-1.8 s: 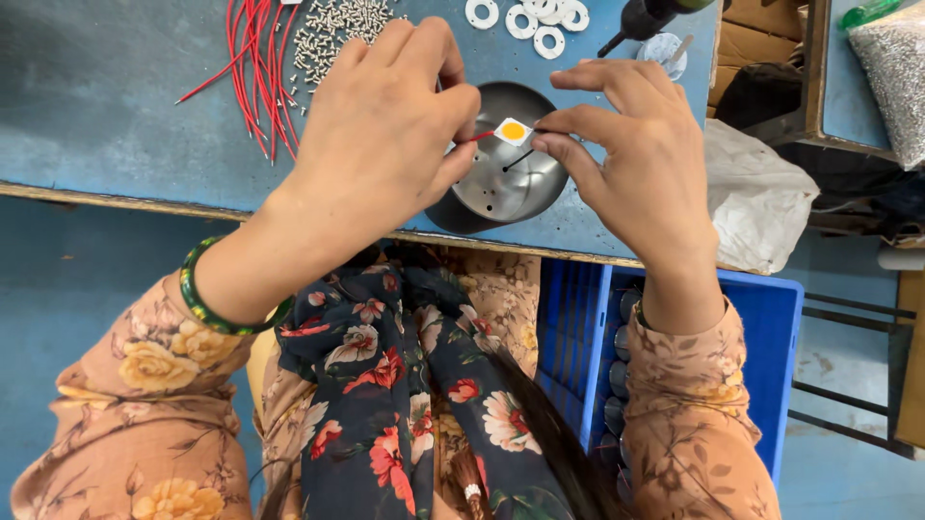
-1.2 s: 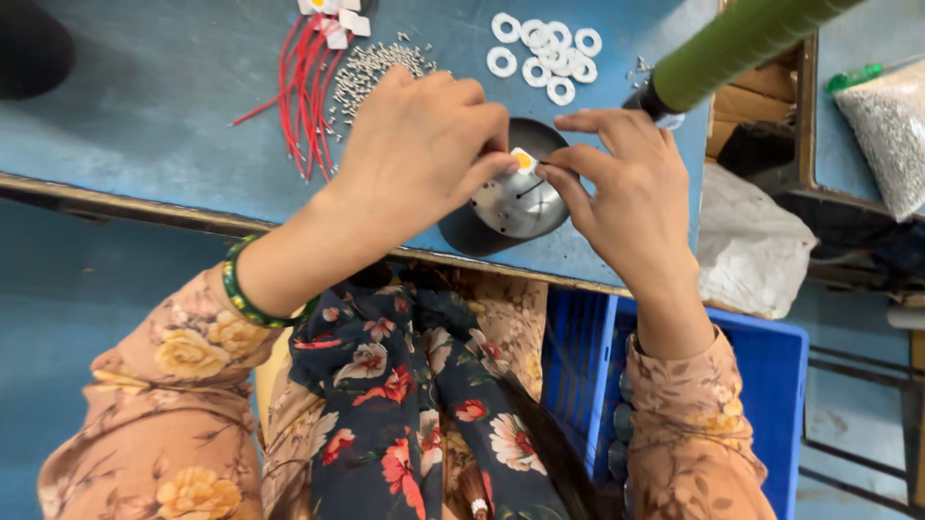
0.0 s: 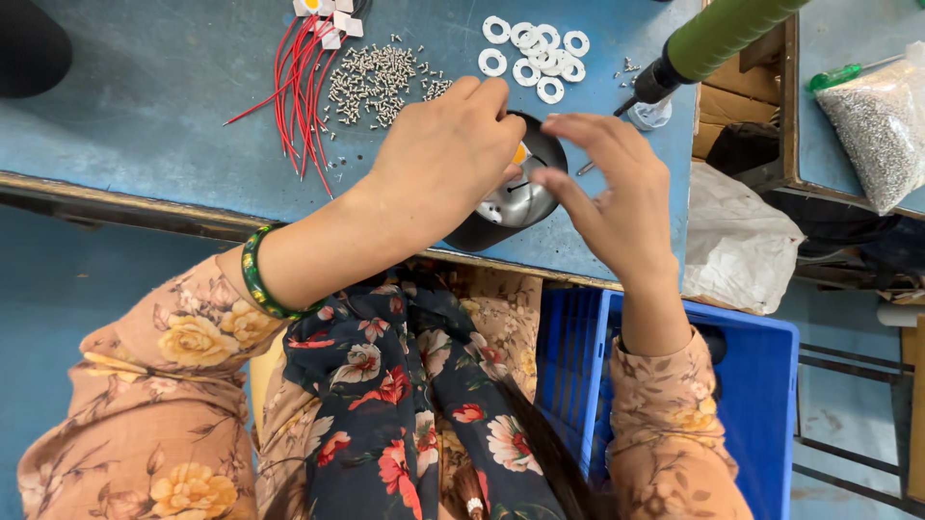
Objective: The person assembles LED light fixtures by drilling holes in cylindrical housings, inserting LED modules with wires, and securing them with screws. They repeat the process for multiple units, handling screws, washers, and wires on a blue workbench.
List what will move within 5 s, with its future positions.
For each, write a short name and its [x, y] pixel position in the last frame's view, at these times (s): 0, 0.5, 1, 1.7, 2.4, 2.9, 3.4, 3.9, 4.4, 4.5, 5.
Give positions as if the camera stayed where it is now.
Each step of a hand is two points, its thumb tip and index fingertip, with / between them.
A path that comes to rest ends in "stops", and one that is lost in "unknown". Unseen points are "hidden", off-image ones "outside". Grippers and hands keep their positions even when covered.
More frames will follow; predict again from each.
black cylindrical housing: [506, 191] [501, 189] [464, 283] [455, 284] [457, 298] [462, 283] stops
LED module with wires: [519, 153] [491, 169] [433, 272] [406, 298] hidden hidden hidden hidden hidden hidden hidden
left hand: [511, 177]/[499, 143] [490, 189]/[483, 155] [430, 291]/[416, 264] [388, 325]/[449, 301] [403, 322]/[420, 283] [411, 320]/[435, 279] [394, 355]/[420, 293] [416, 325]/[424, 305] [422, 311]/[424, 300] [421, 311]/[425, 297] [427, 310]/[431, 295]
right hand: [533, 188]/[560, 131] [452, 255]/[518, 152] [406, 335]/[481, 239] [402, 345]/[470, 247] [400, 352]/[464, 253] [406, 348]/[476, 250] [407, 351]/[472, 252] [406, 346]/[467, 252] [405, 348]/[470, 254] stops

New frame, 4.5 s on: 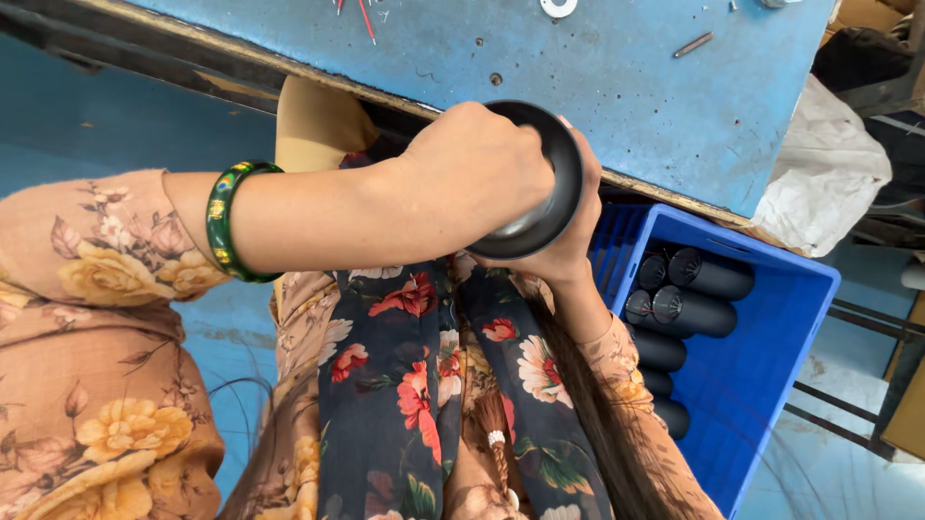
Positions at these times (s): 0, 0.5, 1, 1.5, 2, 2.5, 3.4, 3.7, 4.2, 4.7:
black cylindrical housing: [520, 182] [523, 179] [525, 184] [530, 188] [527, 183] [537, 158] [540, 170] [538, 168] [549, 168] [557, 191]
left hand: [491, 196]/[497, 180] [497, 196]/[503, 179] [500, 203]/[507, 189] [484, 215]/[497, 195] [496, 190]/[507, 175] [501, 172]/[506, 163] [510, 191]/[517, 178] [475, 189]/[504, 168] [468, 205]/[495, 175] [471, 179]/[470, 177]
right hand: [463, 242]/[567, 131] [464, 242]/[569, 132] [468, 246]/[571, 140] [472, 245]/[578, 143] [470, 230]/[577, 130] [470, 216]/[586, 112] [475, 219]/[585, 116] [476, 215]/[579, 116] [496, 215]/[601, 114] [532, 171]/[564, 120]

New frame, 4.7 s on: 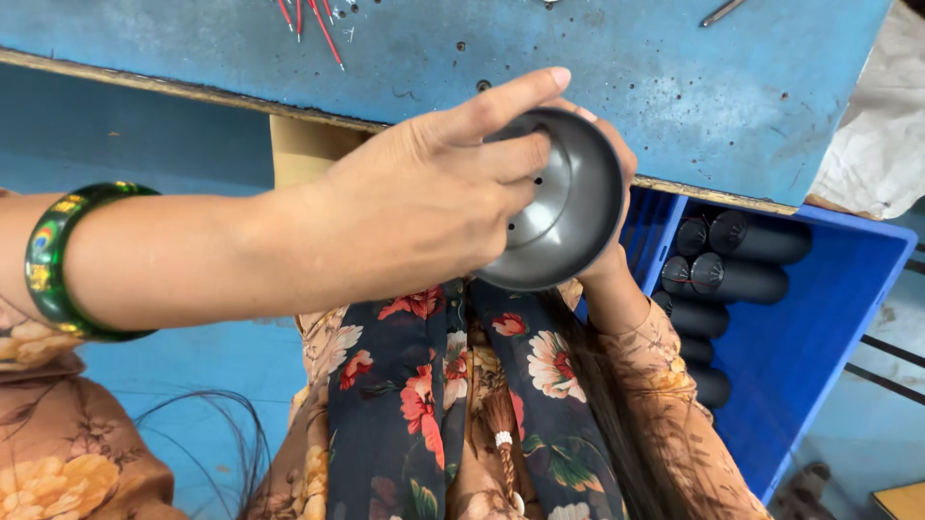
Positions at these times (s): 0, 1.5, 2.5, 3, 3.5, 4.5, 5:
black cylindrical housing: [546, 198] [544, 184] [605, 155] [641, 143] [597, 69] [583, 96] [577, 90]
LED module with wires: hidden hidden [583, 151] [618, 147] [562, 90] hidden hidden
white plastic washer: outside outside outside outside [593, 86] hidden hidden
left hand: [443, 208]/[444, 203] [458, 245]/[461, 209] outside outside [553, 114]/[600, 36] [571, 104]/[598, 65] [493, 151]/[512, 109]
right hand: [518, 179]/[550, 120] [502, 204]/[554, 107] [555, 212]/[643, 120] [578, 199]/[665, 134] [503, 147]/[670, 94] [516, 175]/[590, 89] [514, 171]/[596, 73]

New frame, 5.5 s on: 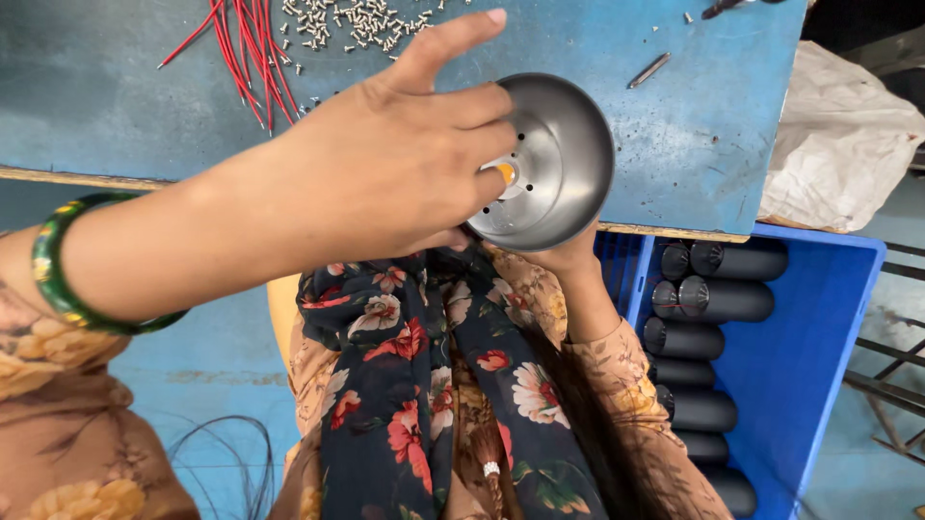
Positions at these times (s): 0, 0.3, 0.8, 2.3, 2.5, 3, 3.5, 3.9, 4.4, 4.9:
left hand: [441, 231]/[465, 187] [447, 269]/[474, 202] [436, 236]/[447, 193] [460, 259]/[460, 182] [470, 263]/[461, 180] [476, 208]/[468, 191] [477, 201]/[468, 184] [486, 208]/[484, 191] [475, 208]/[472, 195] [473, 217]/[467, 201]

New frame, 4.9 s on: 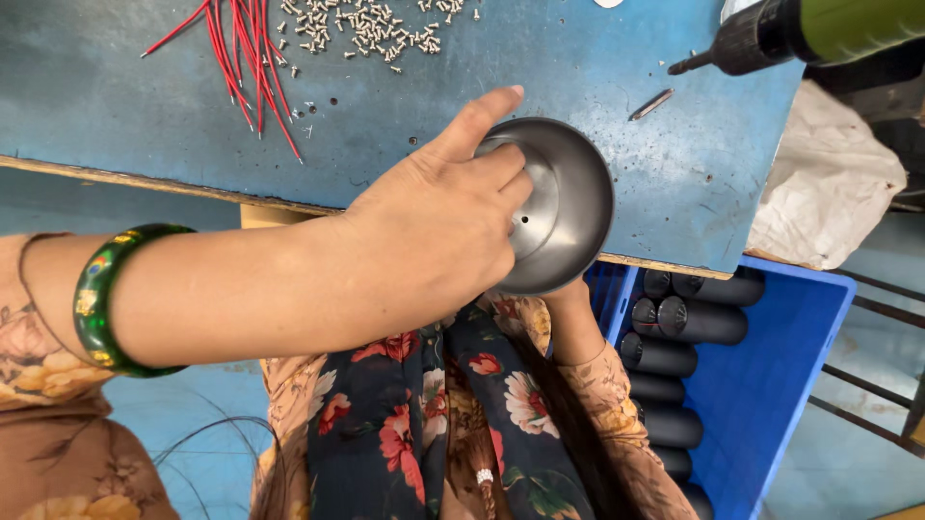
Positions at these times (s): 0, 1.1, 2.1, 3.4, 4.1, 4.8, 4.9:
black cylindrical housing: hidden [540, 198] [559, 206] [551, 171] stops
LED module with wires: hidden hidden [569, 206] [517, 196] stops
white plastic washer: hidden hidden [574, 208] [523, 195] stops
green electric screwdriver: [853, 25] [853, 25] [853, 25] outside outside [846, 129] [830, 140]
small silver screw: hidden hidden hidden [437, 83] [438, 115] [531, 150] [534, 156]
left hand: [453, 253]/[448, 235] [465, 238]/[476, 218] [381, 56]/[367, 41] [407, 87]/[437, 64] [425, 114]/[456, 91] [492, 285]/[490, 230] [491, 282]/[493, 233]

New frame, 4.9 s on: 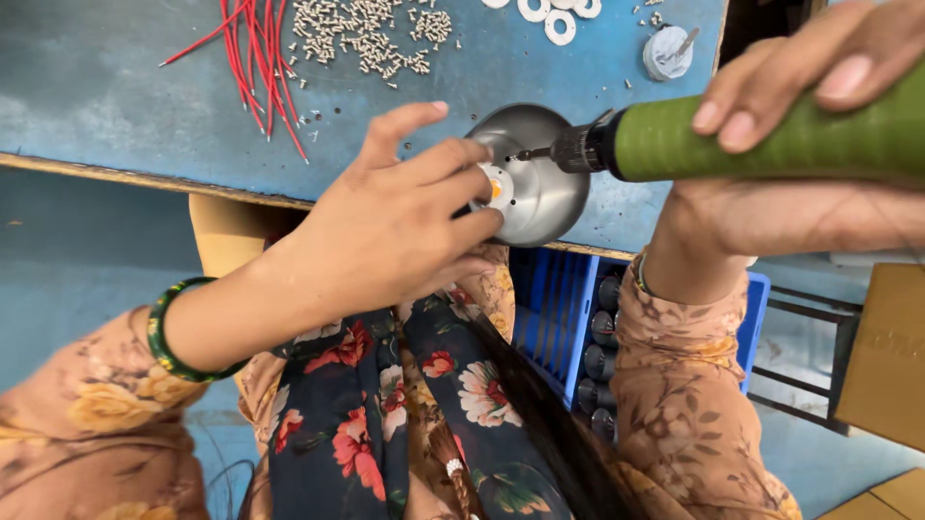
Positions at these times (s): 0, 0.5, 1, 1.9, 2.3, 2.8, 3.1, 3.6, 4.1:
green electric screwdriver: [730, 139] [739, 152] [748, 158] [771, 131] [761, 144] [856, 214] [815, 225] [790, 304] [746, 274]
left hand: [481, 269]/[483, 222] [469, 230]/[473, 218] [475, 226]/[467, 224] [499, 244]/[500, 231] [503, 230]/[507, 216] [416, 69]/[410, 32] [393, 73]/[369, 63] [484, 227]/[474, 216] [492, 264]/[494, 237]
right hand: outside/[842, 91] outside/[789, 107] outside/[799, 113] outside/[772, 118] outside/[845, 139] outside outside/[868, 160] outside/[913, 347] outside/[883, 314]

